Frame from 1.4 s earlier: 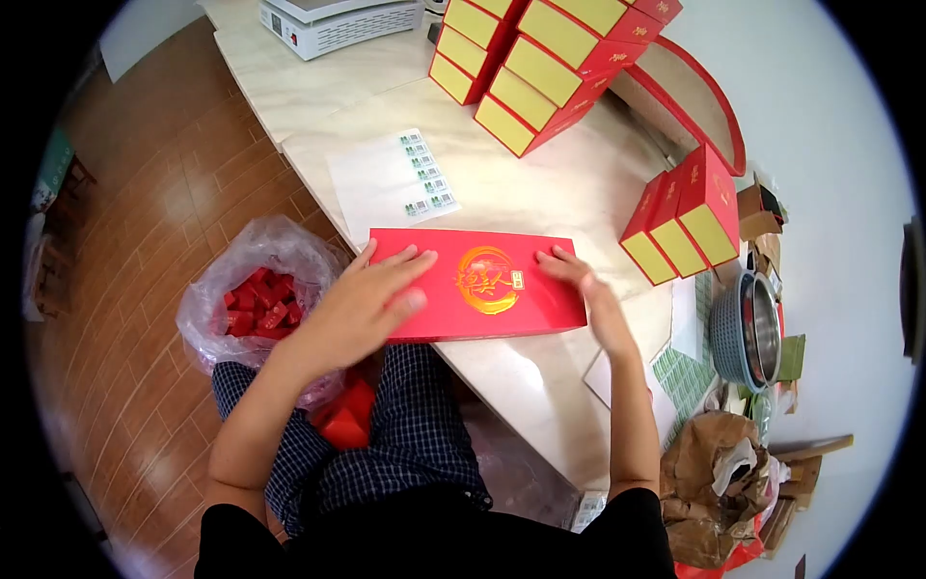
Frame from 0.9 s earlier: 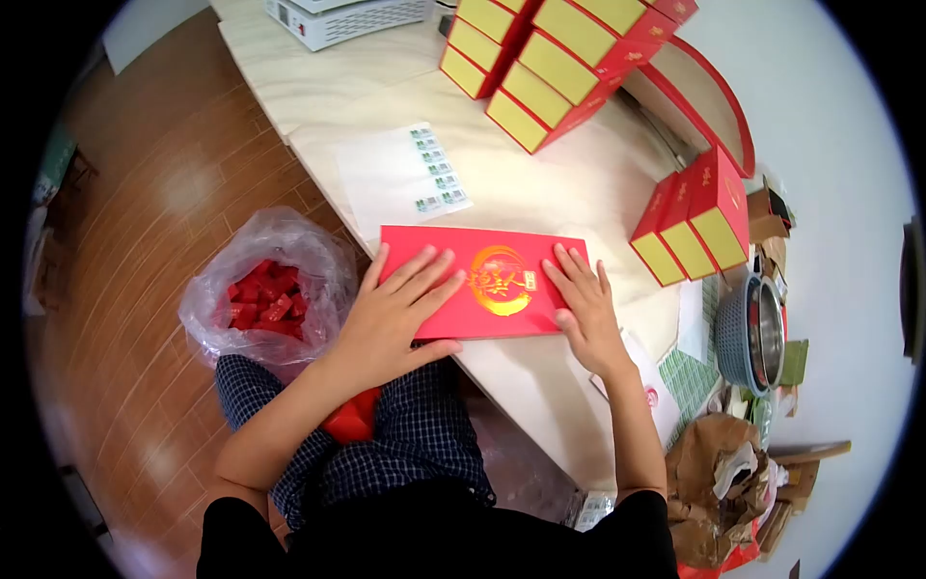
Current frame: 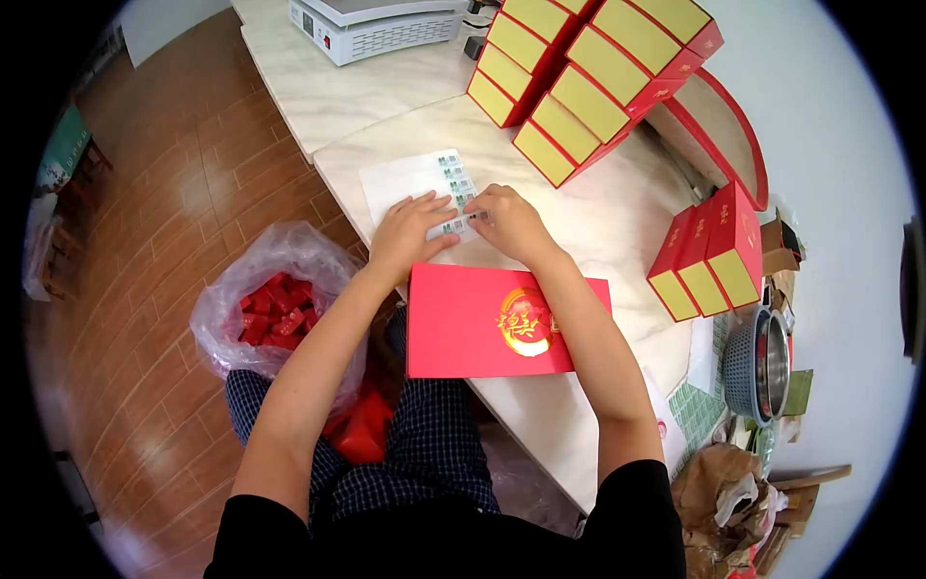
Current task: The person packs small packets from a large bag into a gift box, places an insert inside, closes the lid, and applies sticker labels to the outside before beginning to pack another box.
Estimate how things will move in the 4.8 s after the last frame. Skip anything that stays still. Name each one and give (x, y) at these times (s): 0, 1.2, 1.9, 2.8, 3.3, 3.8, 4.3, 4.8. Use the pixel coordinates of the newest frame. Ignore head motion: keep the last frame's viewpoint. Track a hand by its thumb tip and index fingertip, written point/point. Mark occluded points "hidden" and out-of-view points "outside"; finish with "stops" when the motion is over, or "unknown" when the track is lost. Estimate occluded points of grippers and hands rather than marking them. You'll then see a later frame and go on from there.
red and gold gift box: (503, 321) (503, 321) (505, 327) (530, 377) stops
small white QR sticker: (476, 217) (469, 228) (493, 271) (449, 369) stops
left hand: (456, 241)/(453, 211) (455, 248)/(452, 213) (422, 283)/(437, 271) (416, 348)/(456, 348) stops
right hand: (474, 222)/(470, 212) (469, 235)/(470, 225) (513, 262)/(515, 260) (464, 361)/(453, 328) stops

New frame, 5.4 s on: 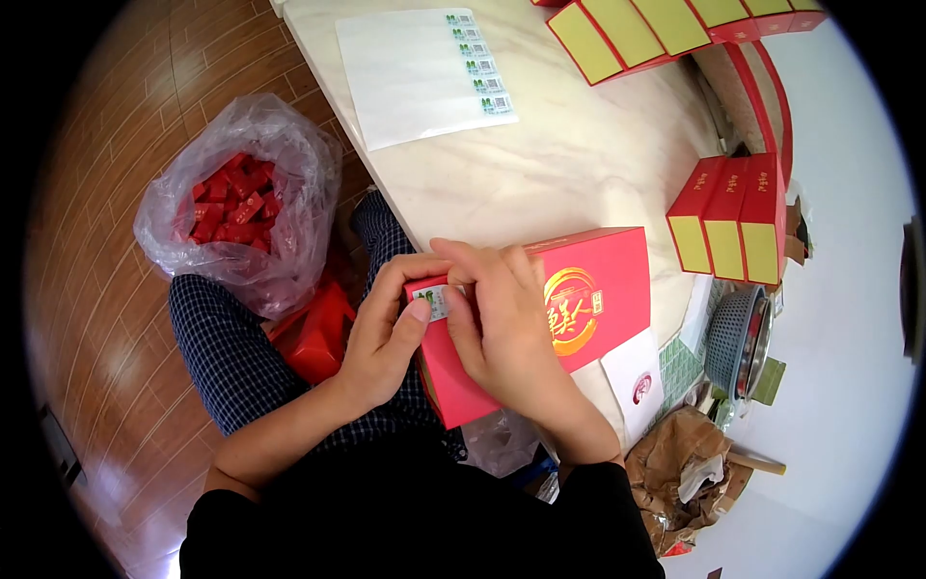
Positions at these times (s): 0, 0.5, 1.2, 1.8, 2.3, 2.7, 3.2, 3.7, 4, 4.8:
red and gold gift box: (538, 316) (536, 325) (527, 330) (663, 260) (594, 252) (582, 239) (581, 238) (582, 241) (582, 241) (577, 233)
sheet of green labels: (699, 313) (699, 313) (699, 313) (699, 313) (699, 313) (702, 292) (697, 317) (696, 317) (700, 320) (713, 323)
left hand: (426, 302)/(443, 268) (436, 299)/(449, 268) (383, 272)/(437, 276) (468, 394)/(473, 313) (476, 335)/(493, 288) (477, 321)/(489, 283) (477, 322)/(486, 282) (477, 322)/(489, 283) (479, 323)/(490, 283) (471, 320)/(481, 281)
right hand: (450, 296)/(442, 240) (508, 270)/(496, 228) (444, 410)/(475, 375) (741, 313)/(718, 280) (716, 314)/(720, 315) (693, 299)/(705, 311) (694, 326)/(699, 336) (693, 327)/(698, 331) stops

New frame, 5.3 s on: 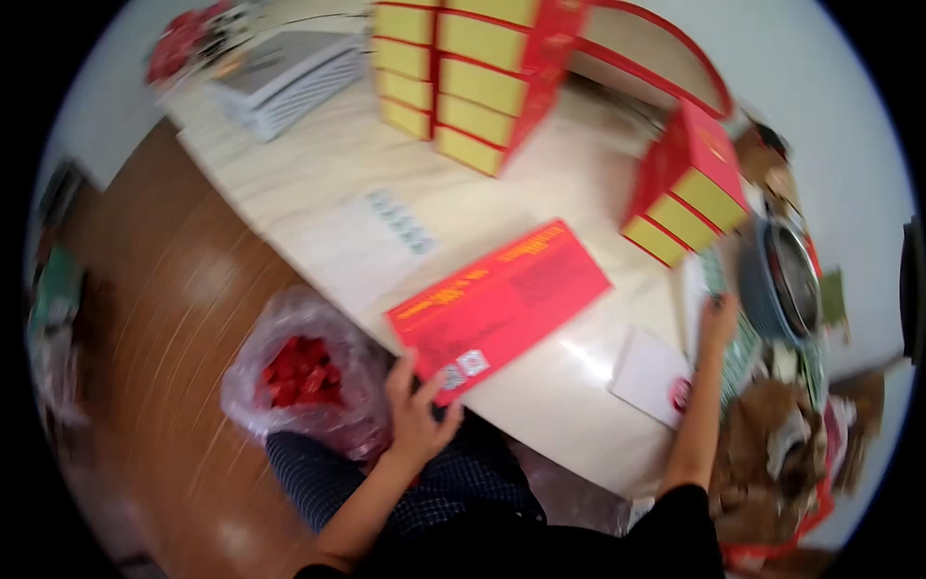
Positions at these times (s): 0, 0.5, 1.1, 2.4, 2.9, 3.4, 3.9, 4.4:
small green label sticker: hidden (741, 294) (507, 333) (493, 341) stops
left hand: (457, 399)/(440, 370) (452, 401)/(442, 370) (464, 384)/(464, 360) unknown
right hand: (713, 299)/(720, 295) (740, 289)/(747, 288) (505, 335)/(513, 315) (490, 343)/(498, 309) (490, 346)/(497, 309) (490, 345)/(496, 309) (493, 345)/(498, 306) (570, 273)/(583, 251)

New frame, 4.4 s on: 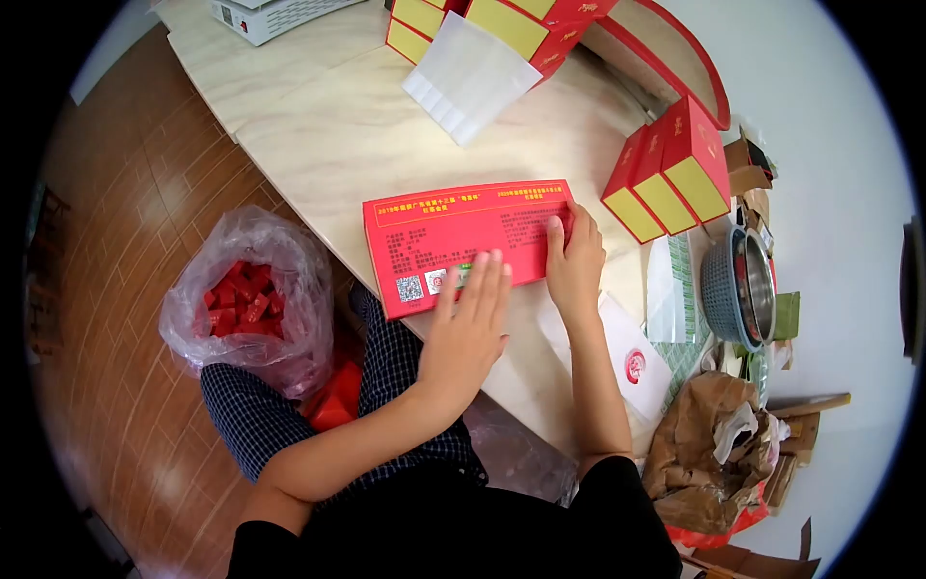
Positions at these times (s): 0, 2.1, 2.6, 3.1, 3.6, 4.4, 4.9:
red and gold gift box: (472, 243) hidden hidden (450, 228) (470, 229) (470, 231) (444, 248)
small green label sticker: (469, 272) hidden hidden (472, 245) (474, 255) (471, 257) (449, 277)

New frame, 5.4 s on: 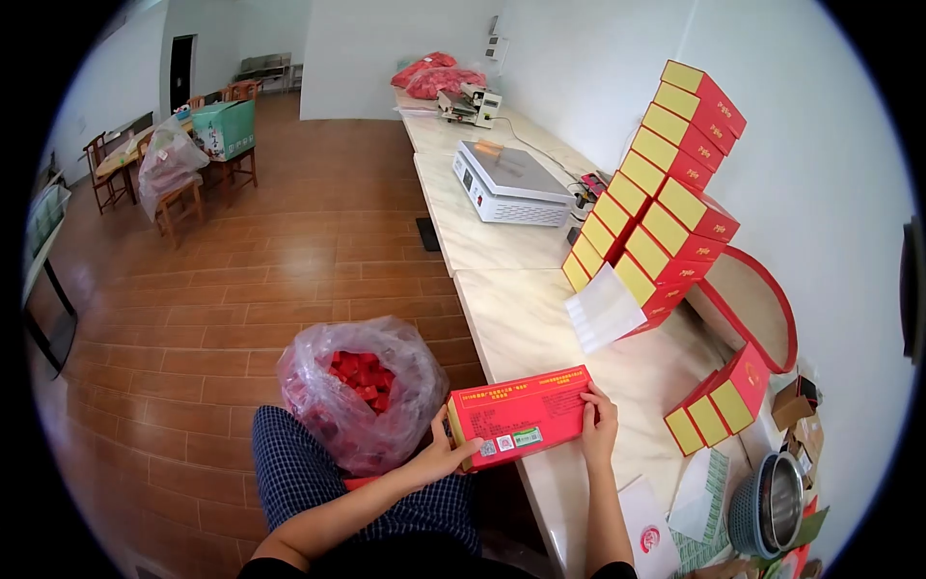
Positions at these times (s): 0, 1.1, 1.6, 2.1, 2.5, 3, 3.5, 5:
red and gold gift box: (522, 417) (528, 401) (630, 272) (696, 182) stops
white sheet of QR stickers: (603, 308) (603, 308) (603, 308) (603, 308) (603, 308) (604, 309) (552, 287) hidden
small green label sticker: (527, 436) (534, 419) (659, 307) hidden hidden hidden hidden hidden
left hand: (482, 440)/(439, 404) (477, 410)/(458, 400) (532, 399)/(521, 352) (439, 448)/(444, 444) (427, 447)/(431, 445) (423, 453)/(430, 452) (427, 459)/(432, 459) (307, 401)/(310, 398)
right hand: (589, 406)/(583, 397) (592, 407)/(616, 407) (650, 333)/(661, 312) (726, 183)/(716, 184) (699, 202)/(728, 202) (613, 332)/(622, 338) (542, 314)/(544, 301) (470, 223)/(476, 208)

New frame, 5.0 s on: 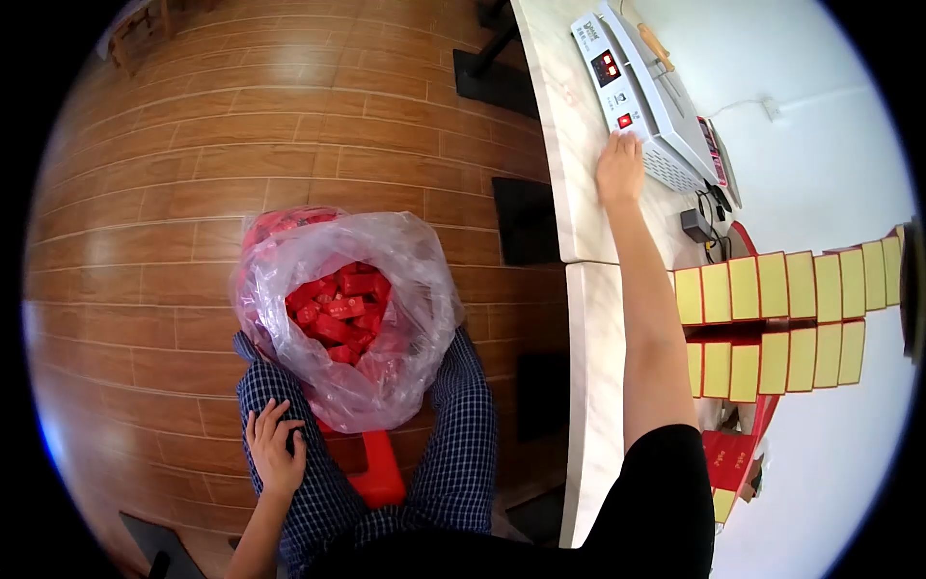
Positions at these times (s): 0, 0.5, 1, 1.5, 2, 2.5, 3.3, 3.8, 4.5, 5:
red and gold gift box: (735, 466) (735, 466) (733, 475) (709, 485) (641, 485) (639, 482) (652, 506) (635, 479) (655, 451) (655, 451)
left hand: (294, 434)/(297, 428) (295, 436)/(295, 427) (289, 438)/(288, 429) (292, 436)/(292, 427) (321, 427)/(322, 412) (660, 437)/(665, 416) (666, 447)/(656, 433) (662, 401)/(644, 402) (307, 400)/(301, 384) (299, 331)/(246, 313)
right hand: (602, 152)/(619, 134) (744, 426)/(767, 421) (735, 468)/(741, 488) (686, 525)/(723, 513) (638, 536)/(670, 511) (637, 525)/(638, 520) (686, 528)/(703, 521) (638, 511)/(642, 504) (597, 500)/(600, 489) (388, 343)/(418, 322)

